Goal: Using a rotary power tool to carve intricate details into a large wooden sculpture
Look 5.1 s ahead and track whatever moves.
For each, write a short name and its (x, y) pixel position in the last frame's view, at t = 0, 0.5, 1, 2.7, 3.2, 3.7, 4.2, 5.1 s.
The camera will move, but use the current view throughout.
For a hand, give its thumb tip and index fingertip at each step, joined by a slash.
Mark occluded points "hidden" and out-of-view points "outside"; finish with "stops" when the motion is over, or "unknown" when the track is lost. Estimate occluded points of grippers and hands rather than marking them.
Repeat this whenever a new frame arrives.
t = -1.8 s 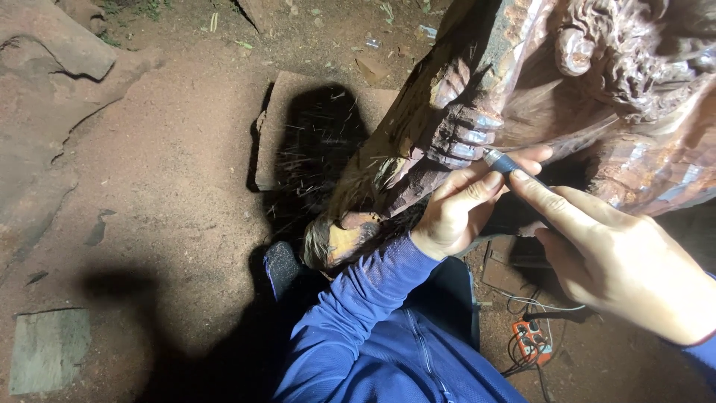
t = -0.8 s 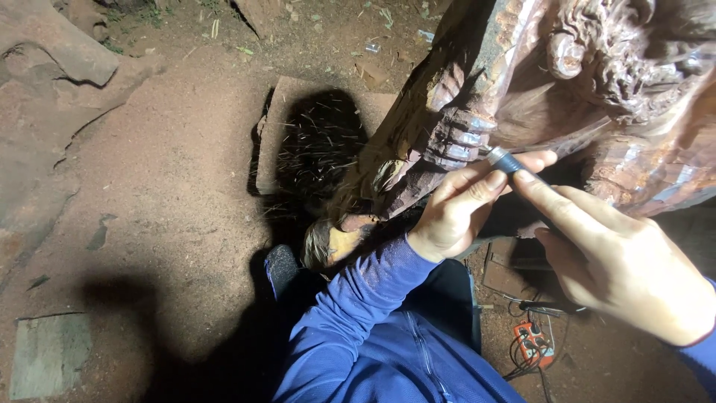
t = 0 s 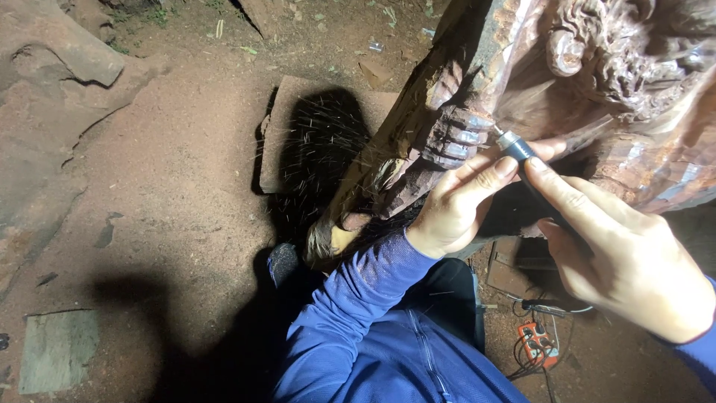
dark rotary carving handpiece with metal bit: (540, 179) (532, 188) (533, 185) (526, 187) (528, 188) (535, 188) (535, 187) (531, 197)
left hand: (511, 164)/(549, 152) (498, 170)/(534, 161) (500, 176)/(531, 161) (490, 173)/(527, 170) (494, 180)/(530, 171) (502, 182)/(538, 174) (500, 181)/(536, 171) (497, 191)/(535, 182)
right hand: (545, 231)/(535, 166) (538, 234)/(516, 167) (546, 230)/(519, 170) (542, 235)/(507, 169) unknown

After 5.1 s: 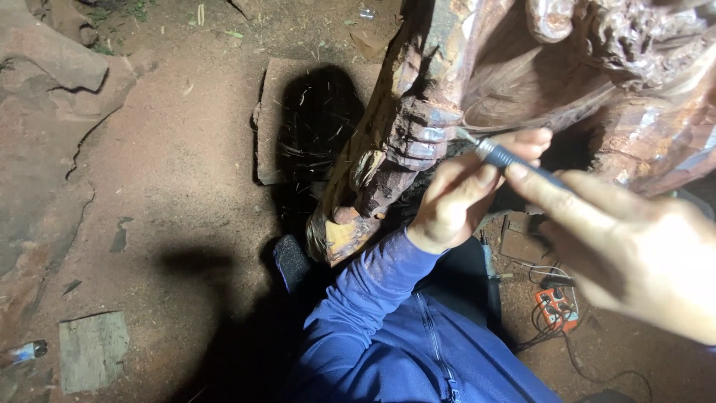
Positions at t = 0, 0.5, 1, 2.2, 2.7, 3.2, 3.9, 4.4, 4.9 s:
dark rotary carving handpiece with metal bit: (528, 175) (461, 180) (453, 174) (469, 176) (468, 177) (466, 174) (475, 175) stops
left hand: (489, 172)/(532, 157) (449, 171)/(480, 159) (443, 160)/(475, 159) (467, 172)/(489, 167) (467, 174)/(488, 165) (466, 170)/(487, 162) (476, 172)/(495, 163) (484, 170)/(500, 160) (482, 168)/(500, 155)
right hand: (549, 232)/(517, 168) (448, 201)/(461, 177) (445, 196)/(456, 169) (453, 196)/(471, 170) (452, 195)/(469, 170) (454, 193)/(470, 168) (457, 193)/(476, 168) (462, 193)/(484, 167) (459, 189)/(480, 163)

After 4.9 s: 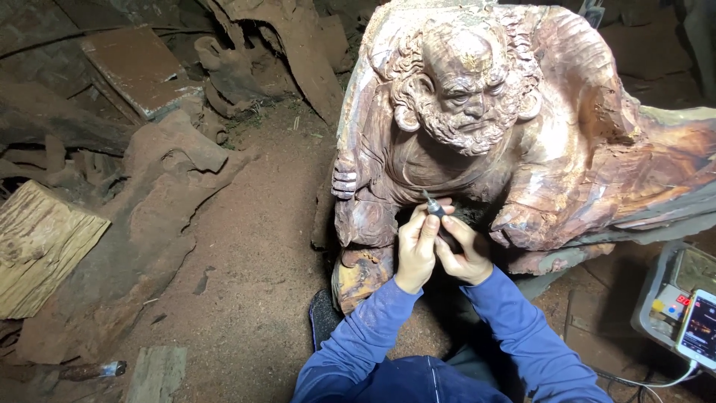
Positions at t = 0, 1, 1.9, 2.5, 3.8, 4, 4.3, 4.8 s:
dark rotary carving handpiece with metal bit: (441, 221) (449, 219) (446, 284) (520, 335) (580, 177) (575, 173) stops
left hand: (433, 214)/(453, 208) (443, 213)/(459, 205) (447, 274)/(463, 266) (527, 330)/(543, 315) (539, 162)/(570, 134) (536, 161)/(569, 134) (539, 160)/(574, 138) (538, 159)/(575, 142)
right hand: (438, 240)/(447, 217) (441, 237)/(456, 214) (435, 296)/(450, 276) (506, 353)/(530, 319) (613, 229)/(565, 171) (607, 225)/(565, 170) (604, 220)/(563, 168) (603, 223)/(562, 164)

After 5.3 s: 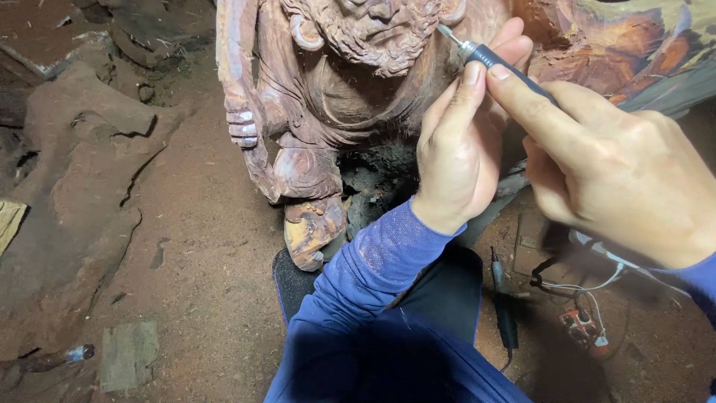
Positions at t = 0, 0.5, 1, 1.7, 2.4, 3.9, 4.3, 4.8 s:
dark rotary carving handpiece with metal bit: (514, 77) (542, 69) (535, 65) (533, 67) (534, 68) (540, 46) (537, 52) (536, 54)
left hand: (475, 67)/(521, 46) (500, 70)/(532, 43) (489, 61)/(524, 32) (492, 64)/(527, 38) (492, 66)/(527, 40) (499, 55)/(540, 23) (495, 59)/(534, 25) (494, 59)/(532, 28)
right hand: (546, 142)/(497, 70) (583, 121)/(526, 69) (571, 114)/(514, 56) (584, 128)/(517, 62) (572, 117)/(512, 63) (578, 73)/(519, 46) (581, 78)/(515, 56) (590, 98)/(517, 57)

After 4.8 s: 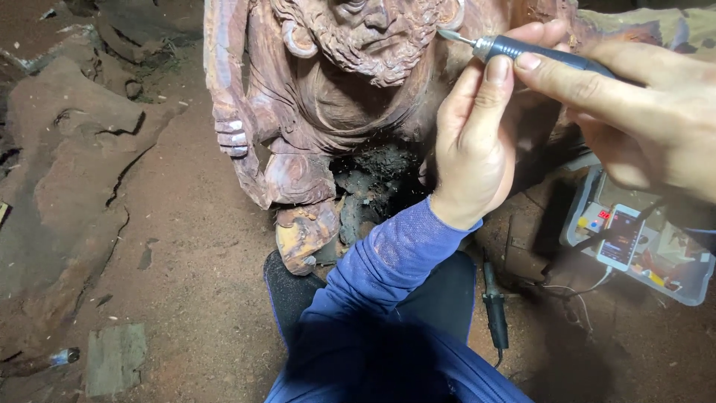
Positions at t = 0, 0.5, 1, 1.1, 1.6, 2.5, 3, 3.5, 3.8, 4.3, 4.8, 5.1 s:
dark rotary carving handpiece with metal bit: (545, 58) (548, 57) (551, 144) (532, 141) (549, 102) (532, 96) (539, 94) (542, 90) (544, 89) (547, 88) (548, 85) (551, 84)
left hand: (501, 62)/(541, 31) (502, 60)/(540, 32) (543, 94)/(572, 67) (522, 87)/(557, 72) (508, 82)/(545, 55) (494, 75)/(533, 52) (501, 72)/(536, 50) (507, 73)/(540, 50) (510, 71)/(541, 50) (511, 70)/(542, 51) (513, 68)/(545, 50) (516, 65)/(548, 49)
right hand: (598, 104)/(525, 61) (590, 91)/(528, 59) (535, 193)/(571, 103) (515, 193)/(555, 103) (577, 148)/(542, 87) (565, 147)/(529, 82) (568, 139)/(540, 80) (571, 136)/(544, 75) (573, 135)/(549, 75) (572, 134)/(553, 76) (566, 133)/(555, 73) (565, 132)/(557, 71)

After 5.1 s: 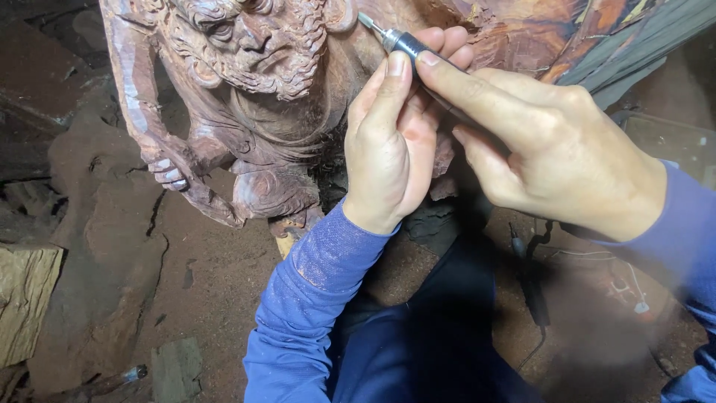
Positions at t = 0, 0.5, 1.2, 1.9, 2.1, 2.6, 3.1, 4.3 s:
dark rotary carving handpiece with metal bit: (439, 73) (442, 72) (443, 72) (447, 63) (444, 64) (429, 91) (415, 101) (460, 211)
left hand: (400, 60)/(434, 34) (405, 56)/(440, 32) (405, 51)/(440, 31) (403, 42)/(439, 19) (402, 43)/(437, 21) (396, 60)/(431, 38) (386, 67)/(423, 47) (426, 244)/(437, 192)
right hand: (468, 120)/(427, 63) (476, 117)/(434, 58) (478, 120)/(435, 55) (479, 111)/(438, 44) (481, 115)/(436, 43) (464, 155)/(420, 65) (441, 172)/(406, 73) (437, 254)/(486, 179)

